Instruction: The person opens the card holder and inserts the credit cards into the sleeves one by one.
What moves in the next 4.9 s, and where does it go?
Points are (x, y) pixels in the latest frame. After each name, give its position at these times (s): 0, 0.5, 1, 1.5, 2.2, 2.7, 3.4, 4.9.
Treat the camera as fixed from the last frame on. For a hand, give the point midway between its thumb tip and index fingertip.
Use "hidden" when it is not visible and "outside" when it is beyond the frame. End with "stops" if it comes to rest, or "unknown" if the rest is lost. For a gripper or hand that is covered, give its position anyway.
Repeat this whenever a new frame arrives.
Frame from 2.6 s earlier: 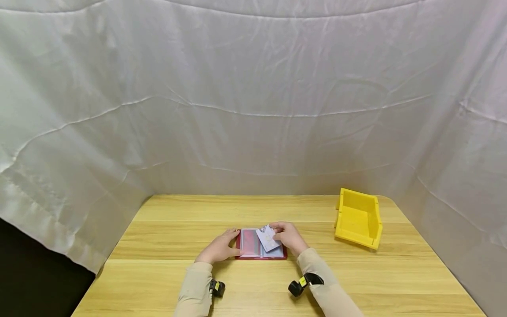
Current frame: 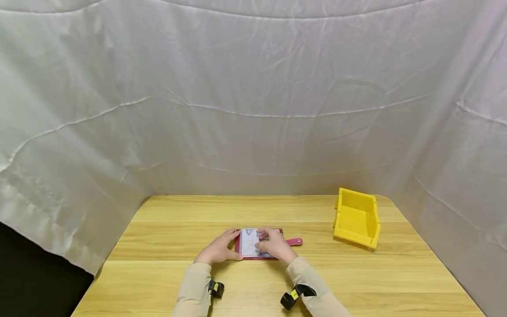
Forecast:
red card holder: (260, 244) (261, 244) (261, 244) (262, 243) (263, 243) (270, 242) stops
right hand: (257, 239) (269, 236) (283, 241) (285, 244) (285, 244) (285, 244) (285, 244) (289, 240)

